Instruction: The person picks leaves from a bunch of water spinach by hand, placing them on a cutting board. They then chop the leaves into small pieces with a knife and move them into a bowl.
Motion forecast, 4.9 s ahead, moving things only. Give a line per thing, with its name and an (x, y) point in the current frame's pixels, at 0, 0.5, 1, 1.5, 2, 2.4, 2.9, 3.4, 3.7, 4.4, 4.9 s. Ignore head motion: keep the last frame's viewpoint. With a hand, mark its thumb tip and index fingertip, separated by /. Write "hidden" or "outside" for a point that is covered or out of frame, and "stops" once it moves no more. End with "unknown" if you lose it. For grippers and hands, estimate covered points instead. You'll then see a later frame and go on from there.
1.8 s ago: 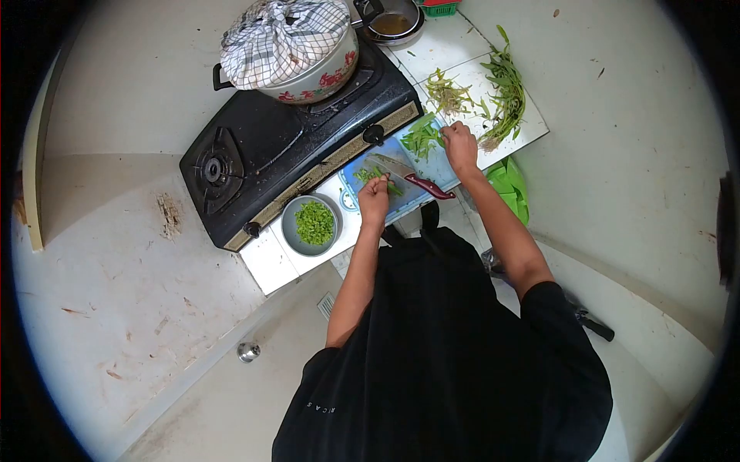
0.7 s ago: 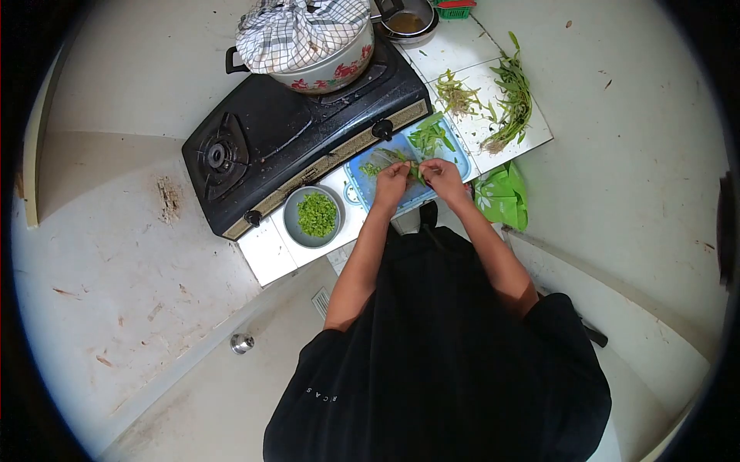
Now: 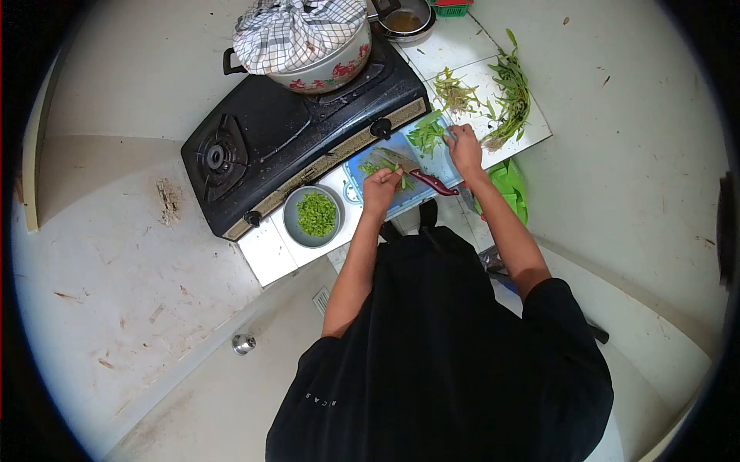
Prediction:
small bunch of water spinach pieces: (401, 177) (397, 180) (412, 174) (414, 179) (401, 183) (401, 184) (401, 183) (412, 174) (416, 172) (405, 176) (400, 179)
left hand: (402, 170)/(402, 179) (397, 176)/(398, 181) (410, 167)/(413, 173) (413, 177)/(416, 181) (399, 176)/(400, 186) (398, 175)/(400, 186) (399, 176)/(402, 184) (410, 168)/(413, 176) (411, 165)/(415, 171) (404, 170)/(405, 175) (399, 171)/(400, 177)
right hand: (447, 139)/(449, 131) (446, 127)/(446, 125) (418, 174)/(417, 177) (416, 181)/(417, 182) (445, 144)/(442, 137) (439, 146)/(437, 139) (448, 154)/(448, 152) (433, 162)/(433, 159) (423, 178)/(422, 174) (439, 155)/(444, 146) (433, 150)/(432, 144)

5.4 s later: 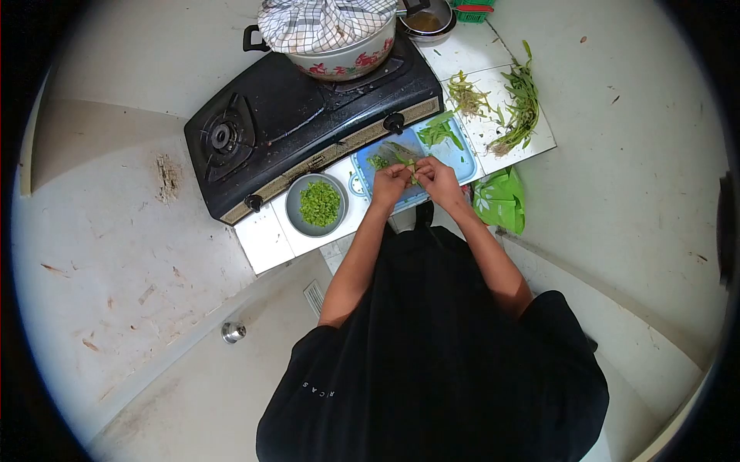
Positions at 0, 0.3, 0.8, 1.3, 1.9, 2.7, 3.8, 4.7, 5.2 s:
small bunch of water spinach pieces: (413, 171) (413, 172) (410, 176) (406, 176) (410, 171) (407, 160) (403, 157) (393, 162) (393, 178)
left hand: (412, 166)/(414, 171) (413, 169)/(415, 176) (408, 169)/(409, 172) (405, 171)/(404, 168) (404, 168)/(405, 168) (400, 161)/(399, 155) (396, 155)/(398, 151) (392, 158)/(393, 151) (381, 170)/(389, 167)
right hand: (418, 176)/(419, 165) (416, 175)/(419, 163) (411, 179)/(411, 172) (410, 179)/(410, 179) (413, 171)/(412, 166) (412, 161)/(407, 153) (409, 150)/(410, 138) (398, 169)/(396, 158) (411, 173)/(407, 168)

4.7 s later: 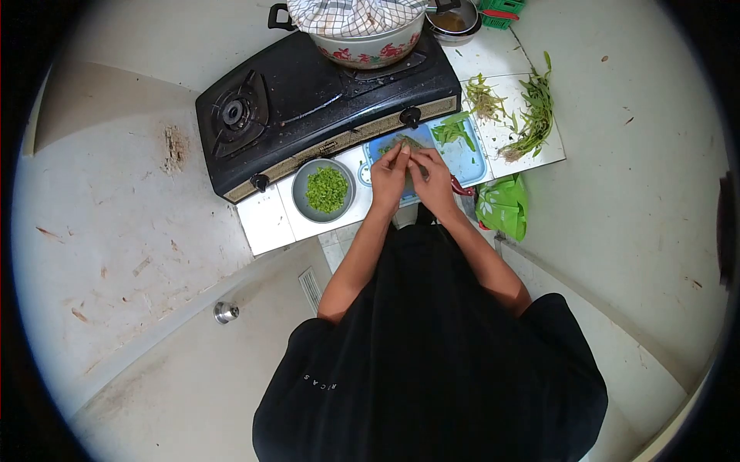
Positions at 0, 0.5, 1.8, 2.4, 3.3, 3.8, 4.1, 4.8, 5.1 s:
kitchen knife with red handle: (423, 149) (423, 149) (423, 149) (425, 160) (424, 178) (425, 157) (430, 171) (418, 179) (417, 177)
small bunch of water spinach pieces: (407, 155) (405, 170) (412, 178) (395, 183) (376, 176) (388, 166) (392, 162) stops
left hand: (407, 150)/(408, 145) (394, 161)/(402, 160) (412, 180)/(414, 179) (408, 180)/(406, 178) (383, 169)/(381, 166) (395, 163)/(391, 160) (395, 168)/(396, 161) (393, 175)/(397, 162) unknown
right hand: (412, 162)/(411, 151) (423, 168)/(420, 163) (417, 173)/(418, 171) (433, 172)/(443, 160) (445, 182)/(448, 183) (439, 165)/(441, 167) (443, 186)/(445, 192) (433, 192)/(436, 194) (431, 192)/(435, 195)

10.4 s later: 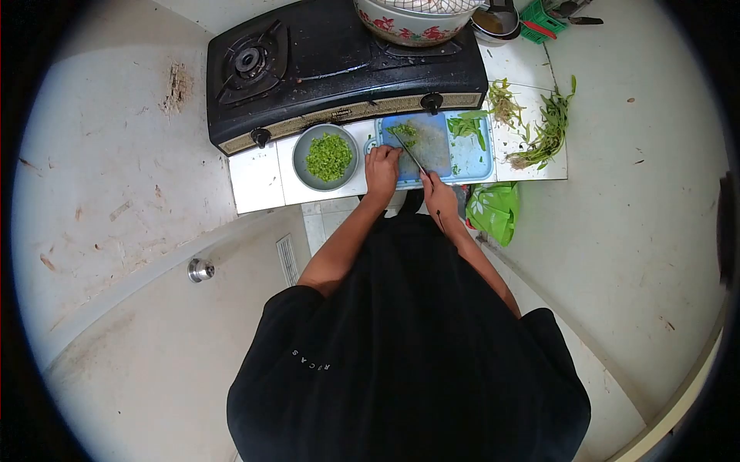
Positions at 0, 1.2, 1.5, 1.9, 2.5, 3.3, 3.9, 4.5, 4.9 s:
kitchen knife with red handle: (414, 161) (412, 162) (416, 160) (412, 159) (413, 162) (412, 159) (410, 163) (415, 168) (447, 161)
left hand: (395, 157)/(399, 150) (392, 160)/(397, 150) (394, 157)/(395, 147) (394, 158)/(394, 147) (394, 159)/(394, 149) (393, 157)/(394, 146) (391, 160)/(391, 147) (391, 157)/(390, 147) (417, 159)/(419, 151)
right hand: (425, 177)/(429, 180) (423, 179)/(427, 183) (426, 178)/(427, 182) (423, 176)/(427, 181) (424, 180)/(428, 185) (423, 177)/(427, 183) (421, 179)/(428, 185) (429, 186)/(431, 189) (451, 181)/(450, 181)

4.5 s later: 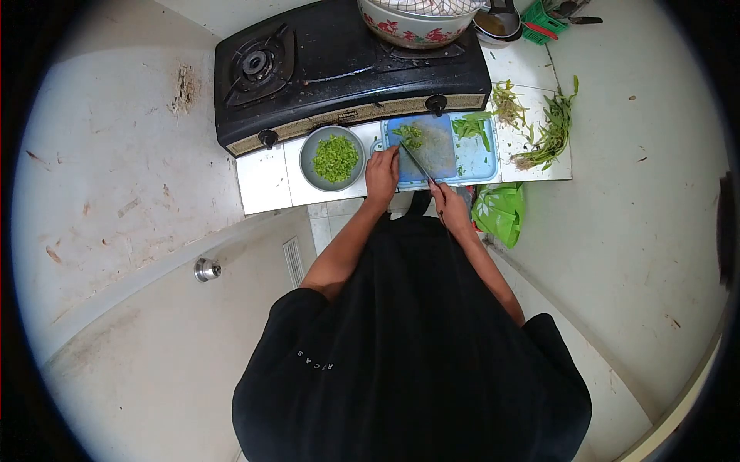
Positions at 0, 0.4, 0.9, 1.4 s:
kitchen knife with red handle: (421, 169) (452, 161) (452, 155) (455, 155)
left hand: (396, 158)/(396, 148) (423, 160)/(425, 152) (425, 154)/(427, 145) (420, 156)/(420, 149)
right hand: (434, 186)/(436, 190) (456, 181)/(456, 182) (456, 174)/(465, 175) (470, 154)/(475, 150)

